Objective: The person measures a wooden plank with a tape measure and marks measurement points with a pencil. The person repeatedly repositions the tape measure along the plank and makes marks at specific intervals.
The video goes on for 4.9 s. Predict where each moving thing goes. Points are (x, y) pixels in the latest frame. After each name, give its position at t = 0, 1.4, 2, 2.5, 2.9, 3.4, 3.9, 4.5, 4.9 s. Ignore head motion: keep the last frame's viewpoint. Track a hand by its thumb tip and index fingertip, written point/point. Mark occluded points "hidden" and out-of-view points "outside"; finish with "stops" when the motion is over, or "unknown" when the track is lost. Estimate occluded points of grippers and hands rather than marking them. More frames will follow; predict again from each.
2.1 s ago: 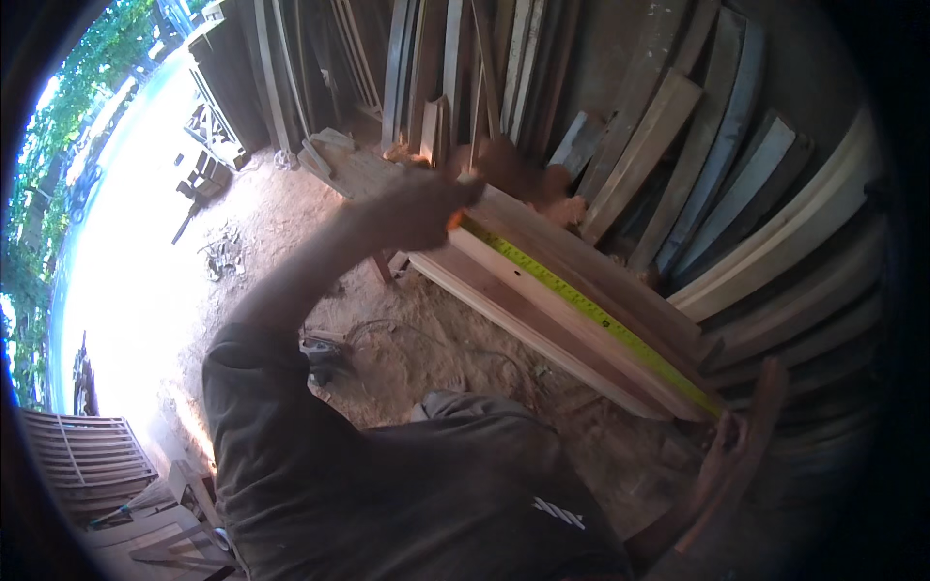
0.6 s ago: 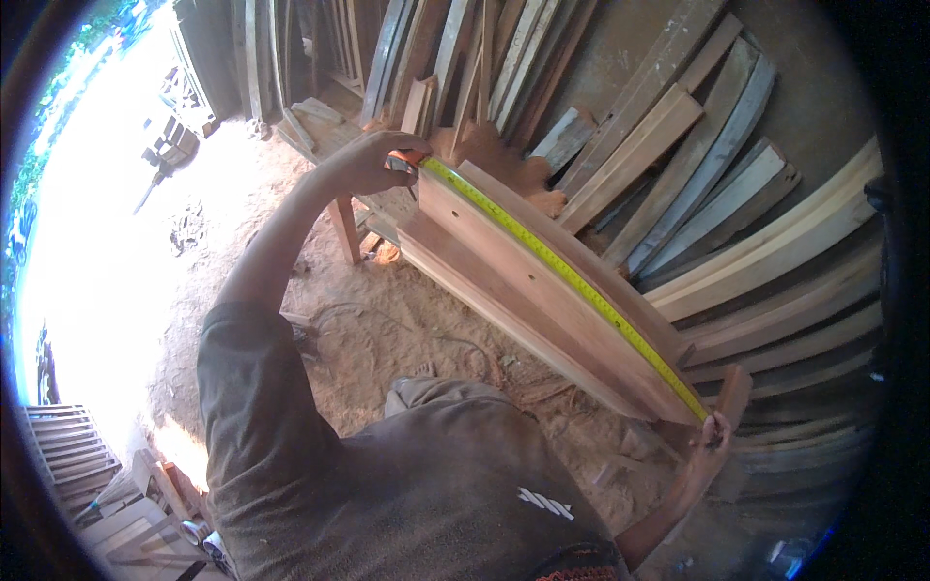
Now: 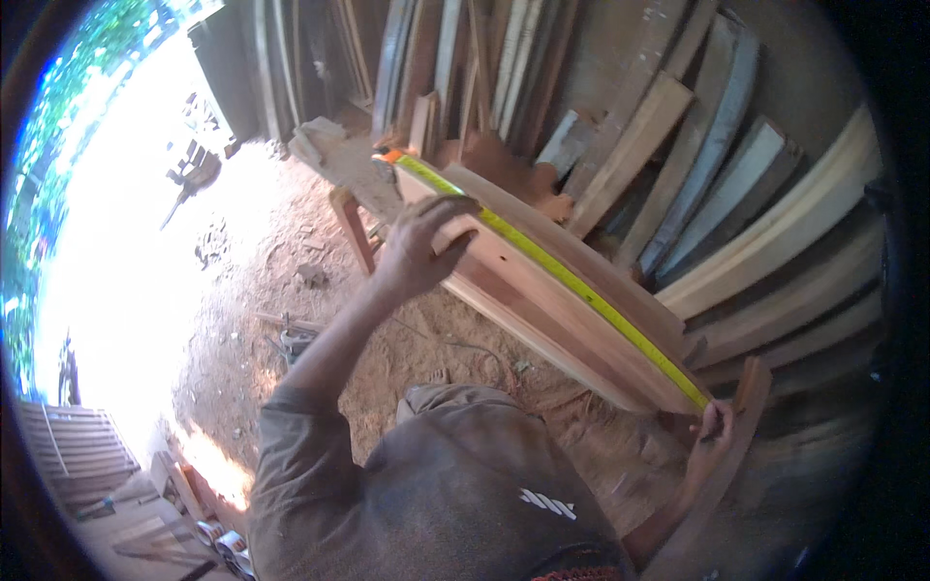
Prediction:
yellow tape measure with orange case: (559, 272) (621, 335) (623, 335) (620, 333) (623, 335) (620, 333) (541, 292) (550, 291) (565, 300)
dark blue pencil: (718, 426) (704, 439) (708, 412) (708, 414) (711, 415) (706, 404) hidden hidden hidden
left hand: (469, 234)/(474, 208) (562, 308)/(574, 299) (556, 305)/(567, 298) (562, 311)/(575, 303) (566, 313)/(579, 305) (562, 310)/(571, 302) (490, 276)/(503, 223) (386, 187)/(392, 164) (369, 185)/(372, 146)
right hand: (708, 407)/(708, 403) (705, 410)/(701, 409) (697, 398)/(694, 393) (697, 399)/(691, 395) (699, 401)/(694, 397) (691, 394)/(691, 390) (697, 423)/(696, 418) (709, 430)/(706, 418) (690, 399)/(688, 393)

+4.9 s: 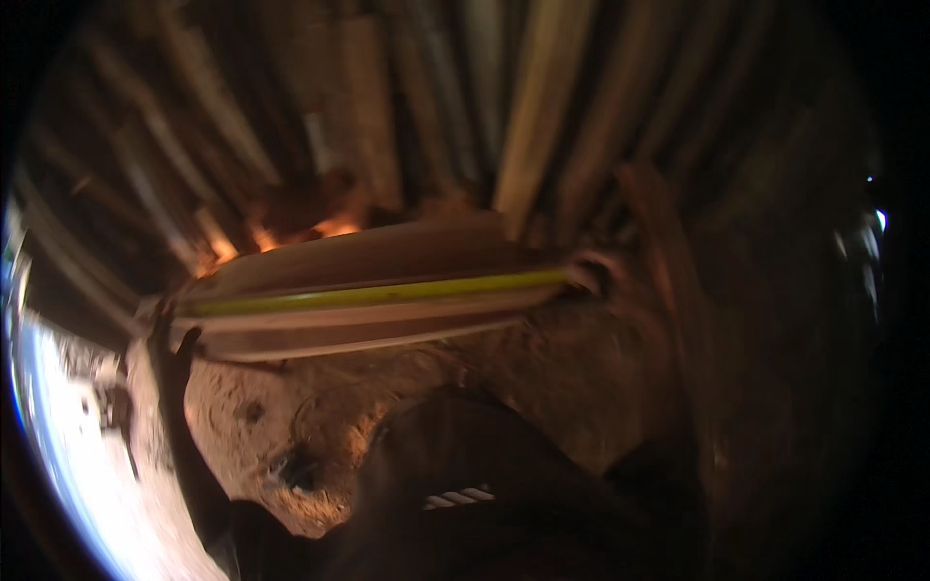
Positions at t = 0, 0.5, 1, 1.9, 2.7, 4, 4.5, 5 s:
yellow tape measure with orange case: (371, 295) (408, 289) (415, 290) (415, 288) (371, 295) (348, 294) (372, 299) (398, 291)
dark blue pencil: hidden (583, 266) (581, 273) (579, 271) (606, 266) hidden hidden (588, 265)
left hand: (194, 328)/(174, 299) (308, 321)/(303, 302) (303, 317)/(301, 302) (305, 314)/(300, 300) (319, 317)/(319, 304) (205, 325)/(188, 295) (200, 332)/(180, 298) (309, 321)/(306, 307)
right hand: (574, 271)/(569, 266) (555, 267)/(553, 268) (556, 268)/(553, 271) (553, 266)/(549, 267) (581, 255)/(580, 247) (602, 260)/(598, 253) (568, 271)/(564, 262) (556, 267)/(555, 256)

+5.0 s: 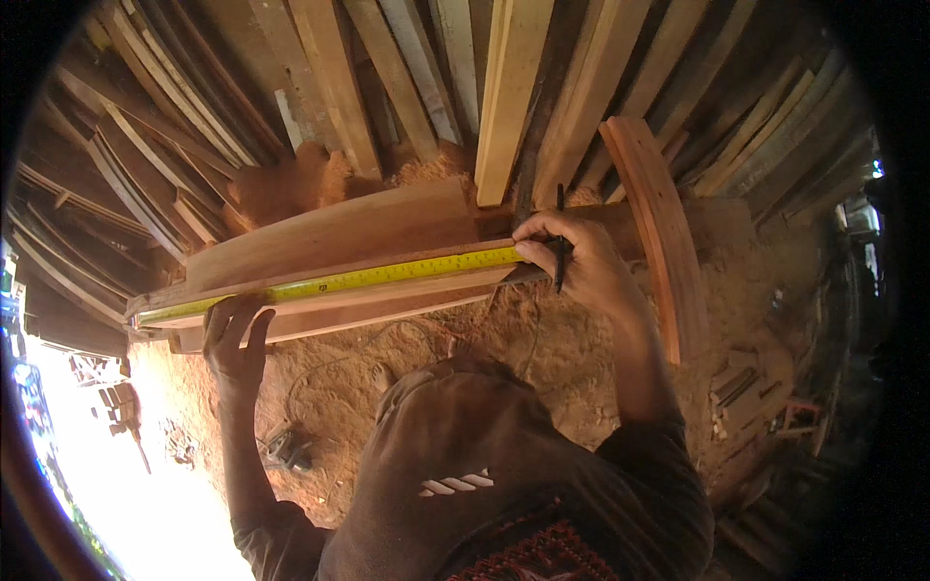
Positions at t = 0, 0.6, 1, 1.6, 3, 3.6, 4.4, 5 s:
yellow tape measure with orange case: (346, 280) (356, 280) (349, 277) (353, 275) (350, 275) (350, 274) (331, 280) (324, 282)
dark blue pencil: (559, 244) (578, 221) (568, 201) (593, 193) (550, 215) (552, 212) (519, 213) (505, 220)
right hand: (521, 246)/(521, 233) (542, 229)/(521, 218) (532, 212)/(520, 193) (567, 209)/(541, 185) (510, 231)/(509, 231) (509, 231)/(510, 230) (474, 235)/(472, 231) (462, 245)/(461, 239)

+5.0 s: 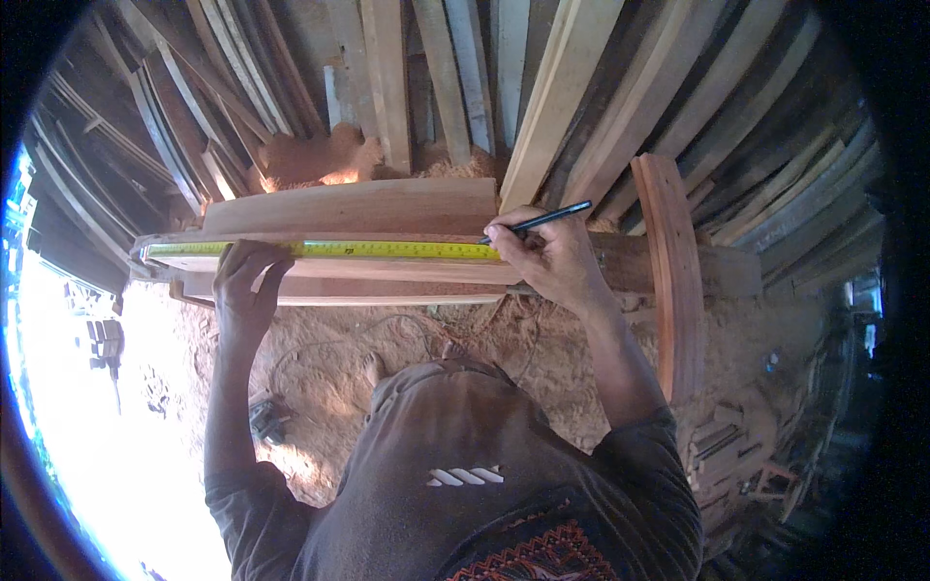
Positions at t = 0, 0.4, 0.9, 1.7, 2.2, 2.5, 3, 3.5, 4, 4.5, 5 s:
dark blue pencil: (538, 221) (537, 221) (538, 222) (538, 220) (538, 218) (556, 220) (603, 272) (593, 270) stops
left hand: (283, 264)/(281, 253) (283, 262)/(280, 252) (283, 263)/(281, 252) (283, 263)/(281, 253) (284, 261)/(281, 252) (283, 262)/(281, 254) (275, 264)/(272, 253) (255, 264)/(252, 253) stops
right hand: (493, 236)/(492, 231) (491, 235)/(490, 230) (490, 235)/(490, 228) (492, 234)/(492, 227) (494, 232)/(492, 228) (516, 223)/(509, 215) (555, 252)/(561, 252) (544, 249)/(551, 252) (536, 250)/(547, 257) stops

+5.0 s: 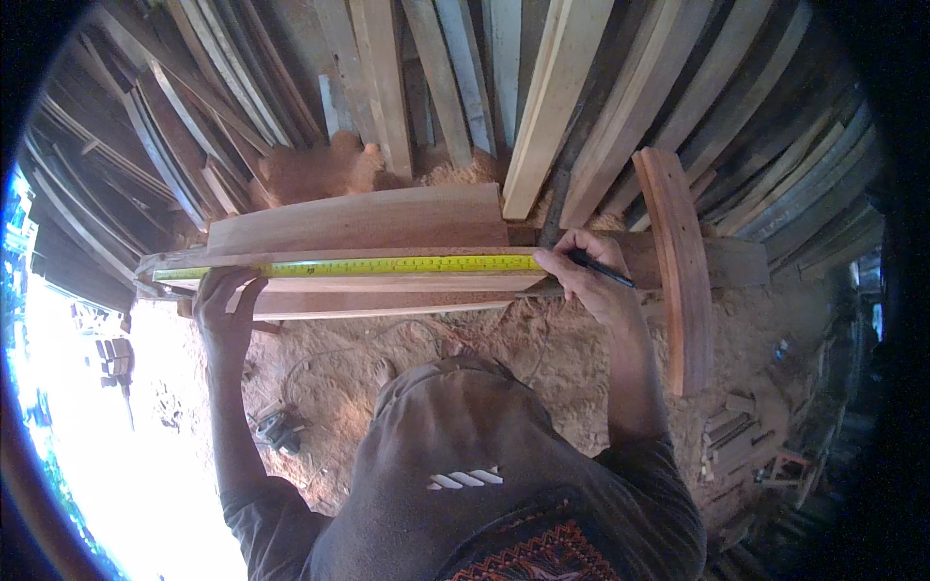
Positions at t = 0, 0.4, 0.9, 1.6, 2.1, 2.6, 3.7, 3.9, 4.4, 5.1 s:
yellow tape measure with orange case: (353, 266) (354, 265) (321, 266) (307, 266) (310, 267) (318, 267) (300, 258) (309, 257) (333, 248) (344, 244)
dark blue pencil: (600, 267) (602, 268) (619, 266) hidden hidden hidden hidden hidden hidden hidden
left hand: (256, 284)/(251, 273) (256, 284)/(250, 272) (282, 283)/(273, 272) (206, 285)/(181, 270) (190, 288)/(172, 269) (288, 288)/(272, 268) (306, 293)/(302, 273) (308, 298)/(305, 273) (316, 303)/(315, 264) (324, 309)/(324, 261)
right hand: (538, 253)/(554, 264) (536, 252)/(552, 262) (564, 256)/(572, 253) (586, 260)/(595, 265) (586, 255)/(599, 266) (586, 260)/(593, 266) (608, 255)/(612, 258) (618, 252)/(626, 250) (635, 246)/(643, 248) (632, 249)/(640, 248)

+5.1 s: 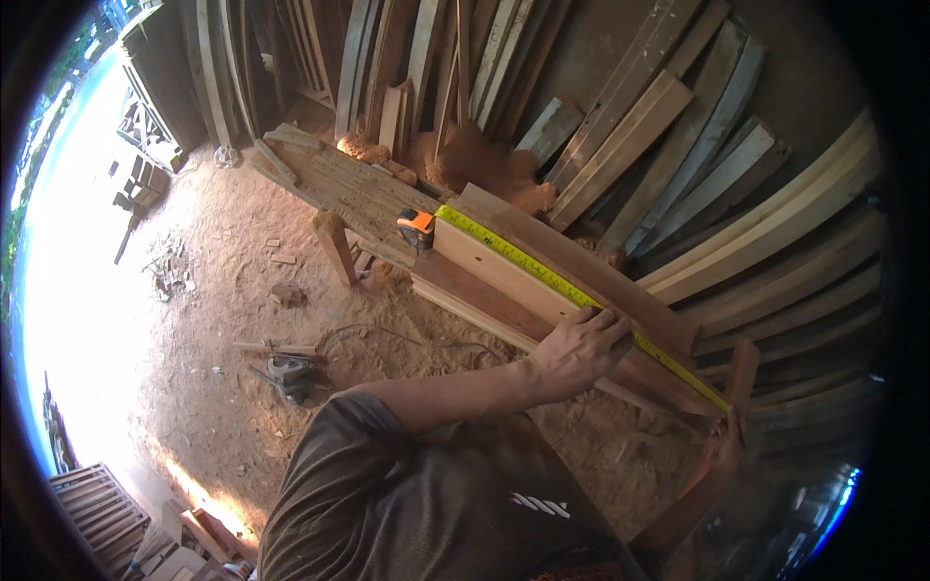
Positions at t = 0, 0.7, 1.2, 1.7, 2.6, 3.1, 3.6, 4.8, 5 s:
dark blue pencil: hidden hidden hidden hidden hidden hidden (585, 236) (553, 218) (558, 217)
right hand: (731, 409)/(731, 409) (729, 408)/(727, 408) (732, 405)/(729, 405) (730, 406)/(729, 405) (729, 407)/(728, 406) (756, 402)/(760, 392) (549, 235)/(539, 240) (518, 220)/(513, 227) (523, 217)/(518, 225)

